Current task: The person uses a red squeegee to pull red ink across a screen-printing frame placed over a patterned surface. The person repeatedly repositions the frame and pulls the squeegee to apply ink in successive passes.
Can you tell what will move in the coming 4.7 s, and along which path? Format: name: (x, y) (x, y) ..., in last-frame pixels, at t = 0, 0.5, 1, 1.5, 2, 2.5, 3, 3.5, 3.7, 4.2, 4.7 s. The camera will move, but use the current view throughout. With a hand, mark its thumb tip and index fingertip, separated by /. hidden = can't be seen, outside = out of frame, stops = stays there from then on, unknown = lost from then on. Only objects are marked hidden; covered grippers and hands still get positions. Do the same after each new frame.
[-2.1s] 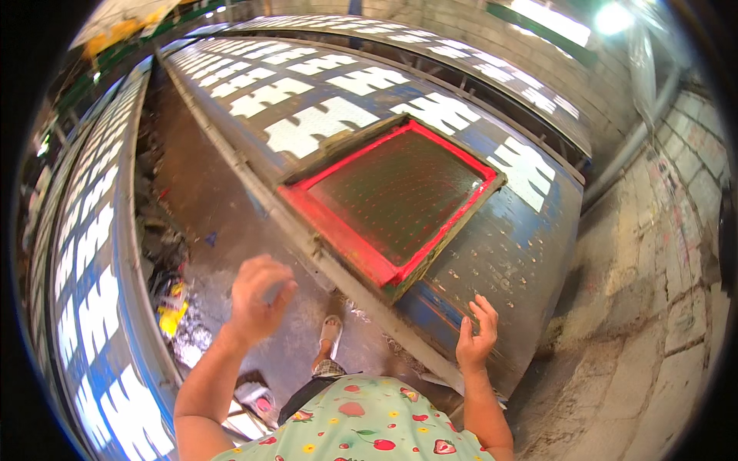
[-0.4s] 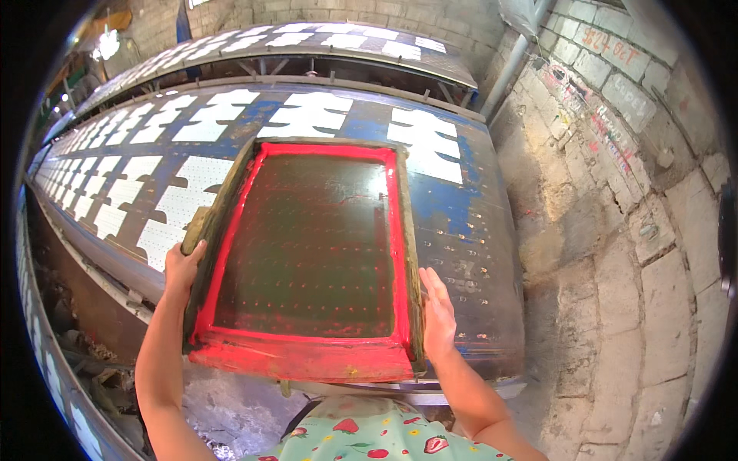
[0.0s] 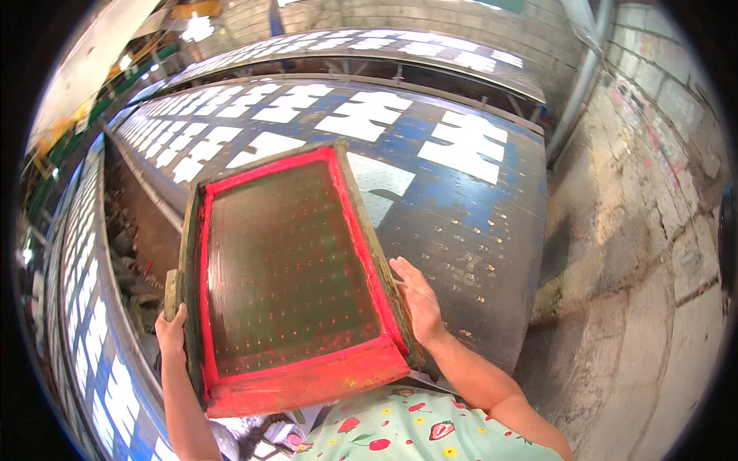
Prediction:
wooden screen-printing frame with red-edged mesh: (291, 271) (274, 407) (355, 424) (400, 427) (450, 342) (493, 242) (484, 214) (509, 145) (519, 129) (512, 113) (522, 92)
red squeegee: (309, 383) outside outside (479, 453) (515, 386) (546, 308) (541, 282) (553, 205) (559, 184) (555, 162) (552, 130)
left hand: (182, 304)/(181, 304) (208, 454)/(205, 451) outside outside outside (411, 436)/(394, 442) (396, 379)/(380, 385) (458, 272)/(442, 281) (480, 238)/(468, 245) (475, 212)/(464, 217) (508, 156)/(501, 160)
right hand: (409, 290)/(399, 259) (395, 371)/(371, 338) (441, 347)/(407, 333) (477, 334)/(439, 328) (497, 262)/(461, 264) (512, 195)/(480, 200) (519, 176)/(490, 177) (527, 137)/(504, 139) (533, 125)/(512, 128) (532, 111)/(512, 113) (529, 94)/(514, 94)

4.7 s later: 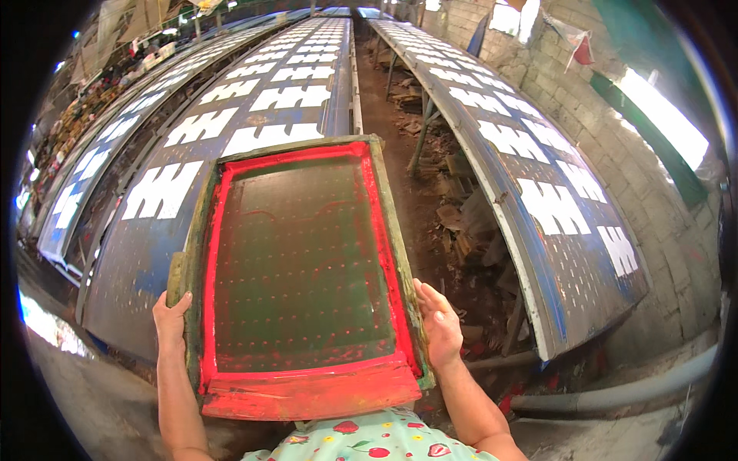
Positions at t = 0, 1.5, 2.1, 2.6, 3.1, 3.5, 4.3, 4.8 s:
wooden screen-printing frame with red-edged mesh: (303, 271) (233, 287) (250, 254) (254, 252) (251, 267) (253, 260) (251, 262) (247, 267)
red squeegee: (311, 394) (339, 304) (347, 258) (348, 255) (336, 248) (328, 244) (238, 248) (174, 247)
left hand: (189, 294)/(185, 287) (228, 406)/(222, 414) (256, 362)/(247, 370) (255, 356)/(247, 366) (250, 354)/(249, 365) (244, 348)/(233, 365) (254, 348)/(244, 365) (262, 346)/(259, 363)
right hand: (437, 314)/(421, 281) (283, 203)/(267, 206) (294, 175)/(279, 183) (300, 184)/(281, 176) (348, 230)/(333, 241) (335, 234)/(324, 247) (245, 240)/(232, 251) (176, 239)/(167, 252)

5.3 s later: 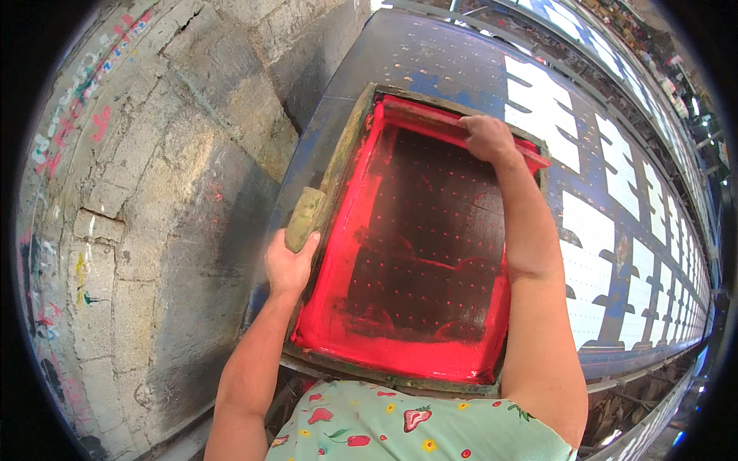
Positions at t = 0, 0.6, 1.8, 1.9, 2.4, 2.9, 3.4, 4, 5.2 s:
wooden screen-printing frame with red-edged mesh: (421, 236) (423, 245) (433, 245) (434, 244) (443, 251) (517, 264) (578, 286) stops
red squeegee: (464, 129) (430, 295) (396, 357) (396, 361) (403, 371) (472, 370) (541, 376) (553, 374) (570, 343)
left hand: (314, 236)/(298, 234) (326, 224)/(301, 201) (307, 223)/(297, 218) (309, 226)/(300, 221) (304, 228)/(298, 220) (371, 229)/(364, 216) (494, 276)/(486, 262) (509, 280)/(503, 266) (520, 279)/(508, 260)
right hand: (475, 138)/(460, 124) (440, 305)/(426, 284) (511, 318)/(529, 292) (513, 317)/(529, 294) (543, 327)/(540, 299) (585, 317)/(584, 291) (615, 323)/(612, 305) (602, 345)/(617, 326) (575, 352)/(573, 340)

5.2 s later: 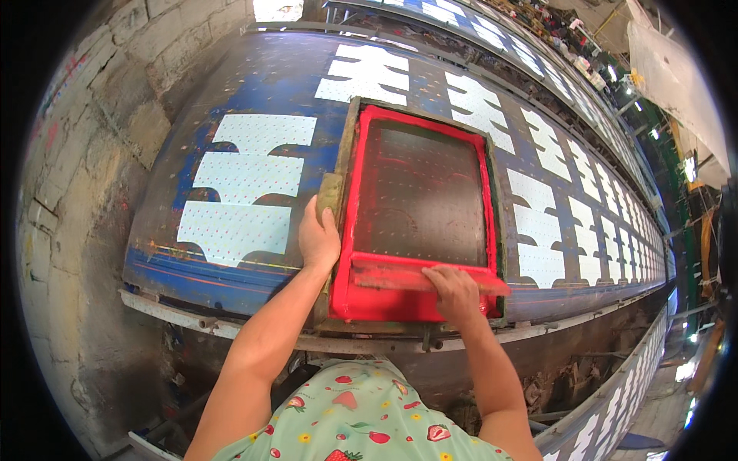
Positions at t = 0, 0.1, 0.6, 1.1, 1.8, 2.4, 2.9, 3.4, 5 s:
wooden screen-printing frame with red-edged mesh: (417, 210) (416, 209) (417, 209) (414, 205) (417, 216) (422, 219) (432, 222) (424, 219) (544, 237)
red squeegee: (427, 278) (429, 252) (432, 150) (428, 127) (431, 210) (426, 314) (413, 316) (413, 322) (540, 314)
left hand: (327, 210)/(316, 197) (324, 211)/(313, 197) (315, 217)/(306, 203) (312, 219)/(303, 206) (320, 209)/(305, 198) (330, 208)/(311, 196) (313, 208)/(298, 206) (313, 216)/(302, 213) (486, 236)/(477, 232)
right hand: (441, 289)/(427, 271) (442, 262)/(428, 246) (434, 154)/(425, 146) (434, 128)/(421, 121) (439, 213)/(427, 206) (418, 325)/(419, 305) (487, 288)/(493, 269) (494, 264)/(500, 246) (580, 263)/(574, 252)

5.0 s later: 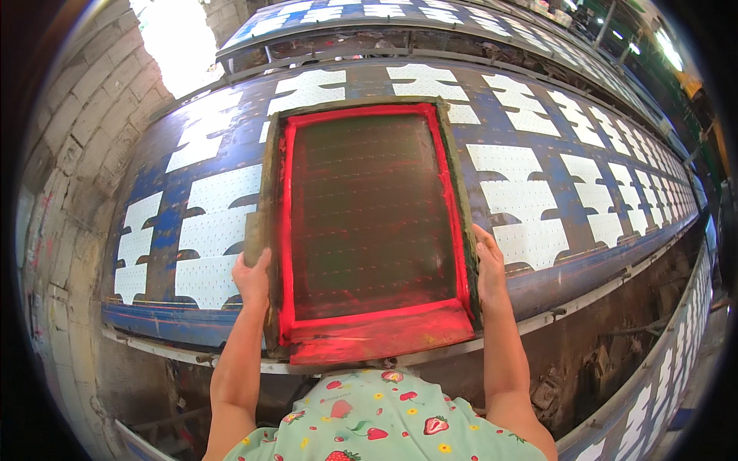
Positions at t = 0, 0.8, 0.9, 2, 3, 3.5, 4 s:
red squeegee: (383, 338) (383, 329) (384, 327) (376, 203) (370, 139) (380, 246) (387, 325)
left hand: (267, 250)/(262, 246) (283, 249)/(274, 249) (281, 248)/(274, 248) (274, 251)/(263, 239) (266, 259)/(258, 248) (271, 246)/(261, 237) (279, 240)/(264, 232)
right hand: (477, 244)/(472, 226) (406, 340)/(387, 327) (403, 338)/(384, 325) (382, 207)/(368, 199) (373, 142)/(363, 139) (386, 248)/(374, 241) (383, 337)/(376, 318)

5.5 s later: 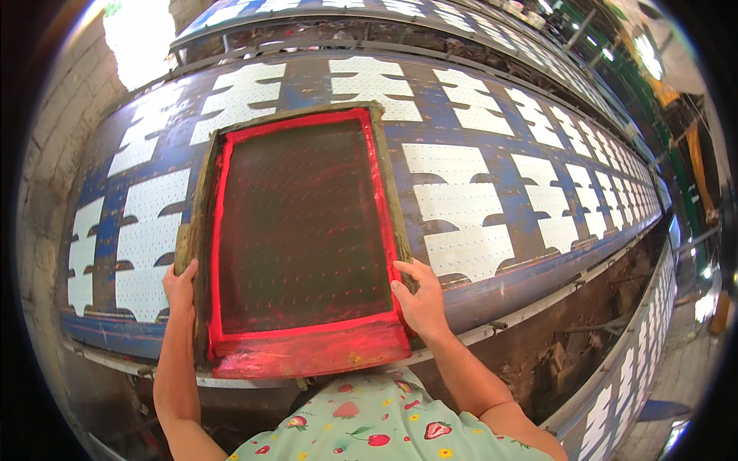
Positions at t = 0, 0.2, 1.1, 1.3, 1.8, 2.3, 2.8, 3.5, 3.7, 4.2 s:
wooden screen-printing frame with red-edged mesh: (302, 236) (334, 232) (456, 215) (455, 218) (450, 222) (452, 223) (452, 221) (446, 215) (446, 215) (456, 217)
red squeegee: (311, 356) (350, 347) (474, 312) (476, 308) (484, 304) (488, 298) (471, 235) (438, 129) (436, 131) (460, 189)
left hand: (196, 260)/(192, 258) (217, 253)/(213, 249) (375, 241)/(359, 238) (379, 240)/(364, 238) (387, 237)/(369, 236) (387, 229)/(365, 219) (385, 235)/(364, 224) (381, 245)/(361, 234) (380, 246)/(361, 236) (377, 238)/(358, 227)
right hand: (398, 283)/(399, 264) (426, 270)/(430, 252) (521, 249)/(520, 237) (523, 252)/(522, 239) (505, 310)/(495, 299) (506, 303)/(490, 294) (482, 238)/(468, 227) (446, 129)/(432, 121) (442, 132)/(430, 125) (466, 190)/(453, 184)

